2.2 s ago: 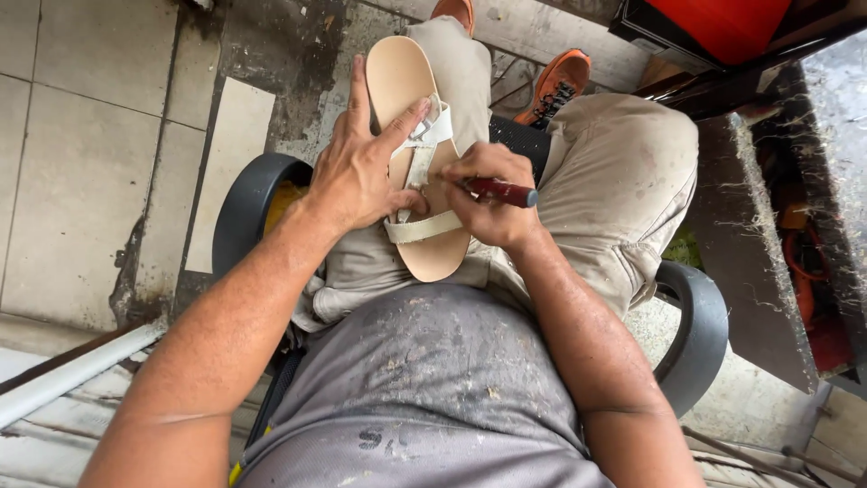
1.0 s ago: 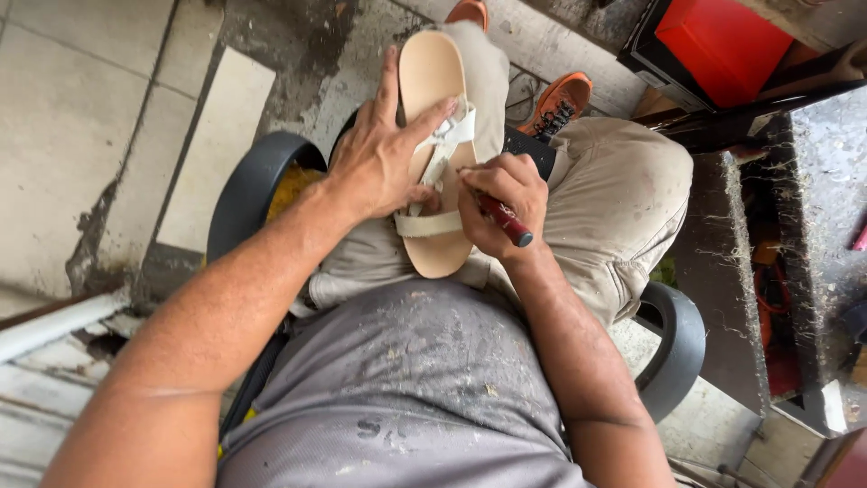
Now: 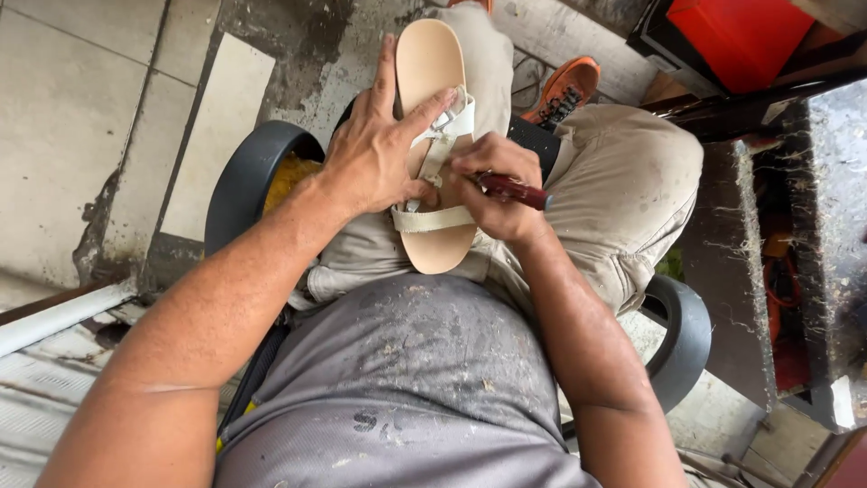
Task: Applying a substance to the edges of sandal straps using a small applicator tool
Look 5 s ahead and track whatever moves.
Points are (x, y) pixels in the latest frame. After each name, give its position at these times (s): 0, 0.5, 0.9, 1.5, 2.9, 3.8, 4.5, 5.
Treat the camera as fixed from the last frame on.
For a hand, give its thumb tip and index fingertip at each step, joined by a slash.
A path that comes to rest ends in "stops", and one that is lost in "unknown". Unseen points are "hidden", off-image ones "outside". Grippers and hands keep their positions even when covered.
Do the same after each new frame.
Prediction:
dark red-handled tool: (503, 187) (497, 197) (527, 171) (525, 175) (528, 156) (502, 199) (496, 209) (480, 222)
left hand: (423, 193)/(452, 87) (417, 188)/(450, 85) (424, 194)/(452, 87) (428, 200)/(452, 89) (424, 202)/(451, 90) (418, 215)/(444, 89) (409, 204)/(445, 88) (410, 217)/(443, 88)
right hand: (452, 172)/(453, 171) (445, 185)/(448, 191) (470, 165)/(471, 167) (483, 160)/(476, 157) (473, 144)/(479, 151) (453, 188)/(450, 188) (451, 189)/(455, 197) (439, 219)/(442, 223)

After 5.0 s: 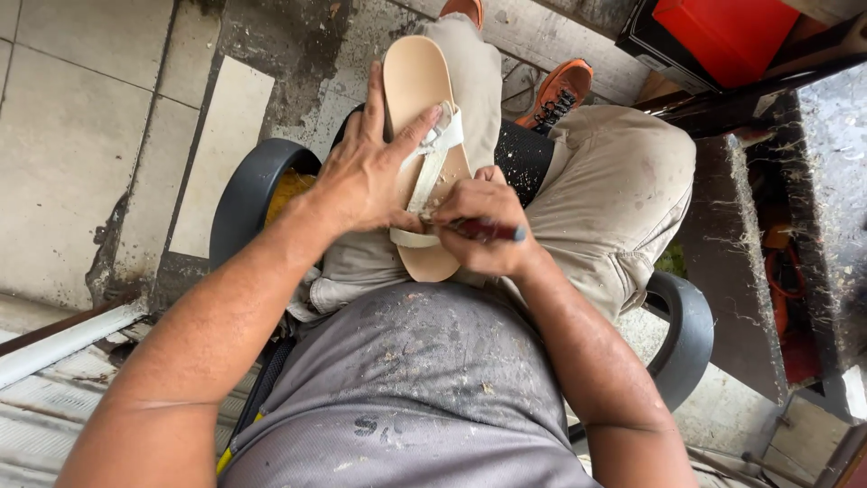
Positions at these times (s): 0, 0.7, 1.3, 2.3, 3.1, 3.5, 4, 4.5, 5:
dark red-handled tool: (475, 228) (480, 271) (478, 272) (507, 188) (497, 211) (500, 207) (493, 216) (499, 194) (505, 186)
left hand: (408, 226)/(433, 99) (424, 125)/(451, 112) (445, 131)/(443, 134) (422, 214)/(435, 147) (413, 221)/(435, 150) (416, 225)/(436, 147) stops
right hand: (435, 226)/(438, 230) (435, 277)/(433, 258) (432, 277)/(434, 271) (462, 181)/(466, 178) (451, 199)/(459, 201) (455, 198)/(459, 203) (450, 211)/(449, 211) (452, 188)/(458, 184) (460, 174)/(465, 170)

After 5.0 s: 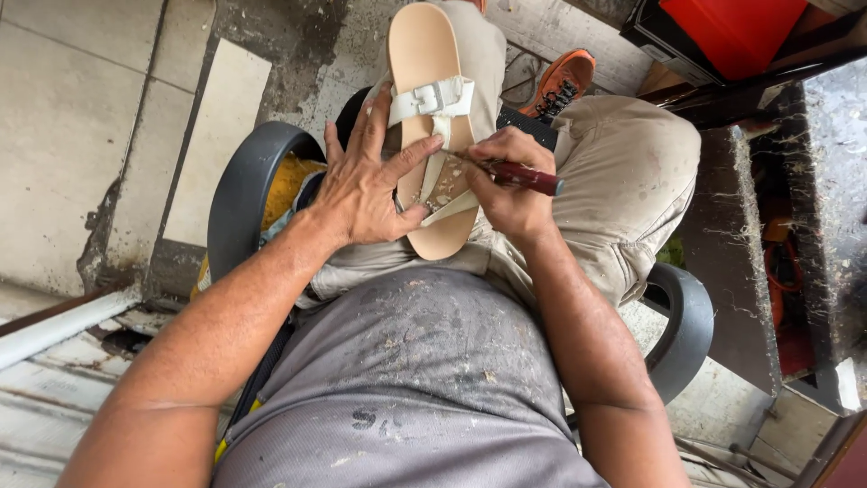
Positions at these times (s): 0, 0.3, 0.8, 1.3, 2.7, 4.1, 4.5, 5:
dark red-handled tool: (511, 172) (505, 197) (497, 202) (514, 174) (511, 144) (484, 222) (485, 228) (476, 243)
left hand: (420, 215)/(440, 132) (418, 218)/(438, 133) (437, 178)/(438, 138) (426, 186)/(448, 105) (418, 182)/(449, 93) (414, 223)/(450, 101) (417, 225)/(451, 101) (429, 222)/(455, 100)
right hand: (465, 159)/(471, 155) (462, 175)/(465, 182) (453, 193)/(458, 195) (469, 165)/(466, 167) (469, 137)/(472, 132) (443, 212)/(448, 220) (446, 206)/(443, 213) (435, 222)/(436, 222)

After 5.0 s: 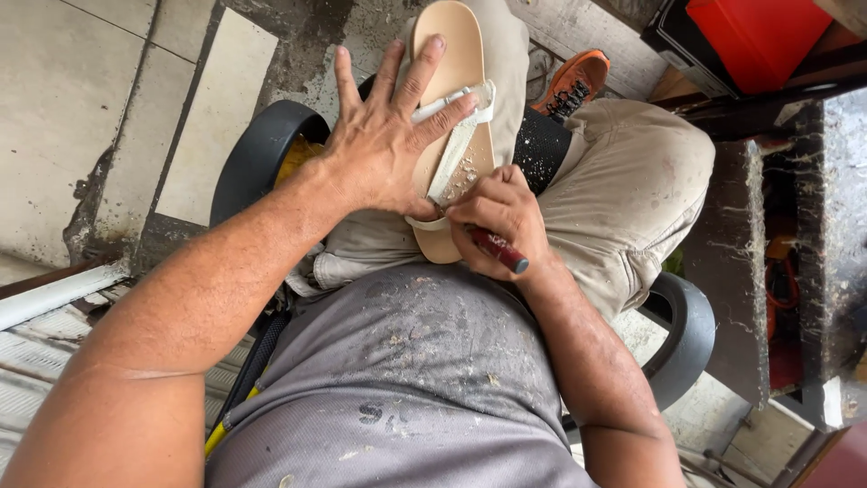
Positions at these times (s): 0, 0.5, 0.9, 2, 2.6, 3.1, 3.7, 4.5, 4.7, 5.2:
dark red-handled tool: (489, 243) (489, 244) (512, 204) (536, 157) (522, 239) (560, 211) (541, 159) (533, 195) (533, 201) (500, 230)
left hand: (440, 217)/(478, 93) (440, 216)/(478, 90) (435, 218)/(474, 85) (427, 222)/(477, 87) (469, 140)/(455, 85) (435, 207)/(479, 118) (431, 212)/(481, 108) (430, 217)/(483, 113) (438, 205)/(448, 164) (426, 217)/(452, 163)
right hand: (449, 218)/(450, 218) (452, 210)/(451, 219) (467, 181)/(471, 187) (488, 141)/(496, 136) (463, 256)/(470, 250) (509, 224)/(509, 212) (486, 140)/(499, 137) (470, 188)/(487, 182) (477, 190)/(489, 185) (446, 215)/(451, 219)

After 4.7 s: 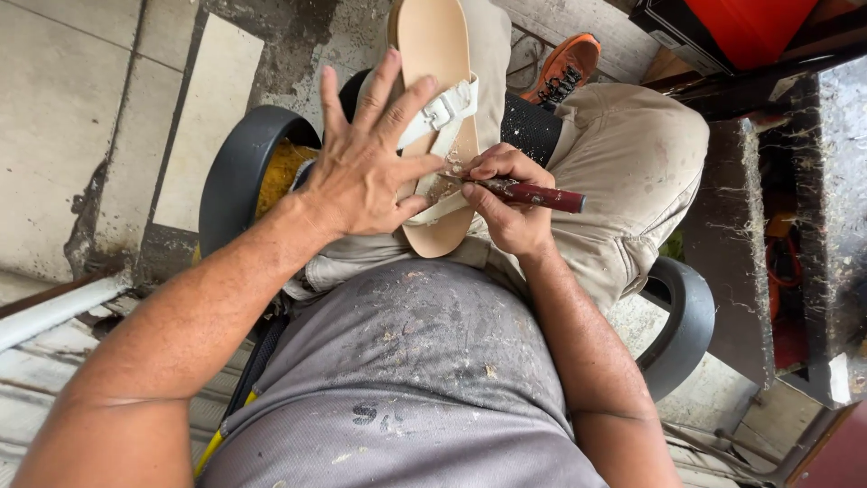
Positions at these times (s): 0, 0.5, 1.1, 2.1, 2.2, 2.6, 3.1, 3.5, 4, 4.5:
dark red-handled tool: (522, 192) (490, 224) (491, 218) (490, 223) (500, 207) (497, 213) (510, 201) (500, 206) (509, 198) (495, 198)
left hand: (428, 201)/(436, 159) (416, 215)/(439, 158) (413, 218)/(446, 158) (412, 224)/(449, 156) (411, 218)/(448, 155) (412, 225)/(457, 154) (413, 224)/(454, 151) (433, 200)/(445, 149) (424, 208)/(447, 143) (425, 207)/(450, 138)
right hand: (464, 184)/(477, 179) (435, 211)/(440, 215) (440, 198)/(446, 199) (437, 213)/(439, 219) (440, 206)/(449, 201) (438, 218)/(446, 213) (453, 185)/(465, 184) (447, 193)/(453, 196) (453, 185)/(458, 189) (438, 193)/(448, 190)

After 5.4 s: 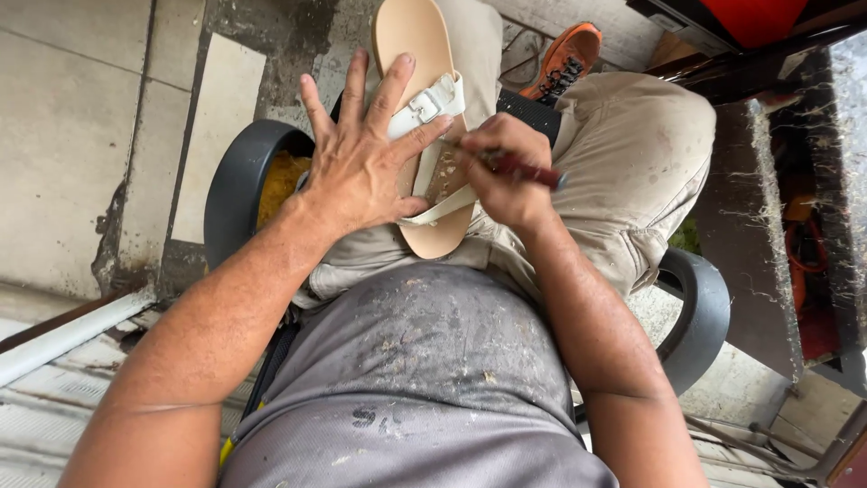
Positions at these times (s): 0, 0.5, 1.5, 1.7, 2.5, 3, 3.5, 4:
dark red-handled tool: (515, 165) (547, 153) (504, 157) (500, 164) (495, 168) (482, 192) (481, 213) (468, 246)
left hand: (421, 215)/(452, 119) (431, 173)/(429, 115) (422, 169)/(439, 97) (421, 171)/(438, 96) (421, 173)/(442, 100) (413, 200)/(448, 102) (398, 207)/(445, 109) (429, 175)/(435, 112)
right hand: (457, 148)/(464, 149) (483, 153)/(498, 145) (455, 143)/(457, 142) (449, 153)/(451, 150) (445, 164)/(451, 163) (447, 191)/(443, 189) (446, 214)/(437, 203) (433, 220)/(429, 221)

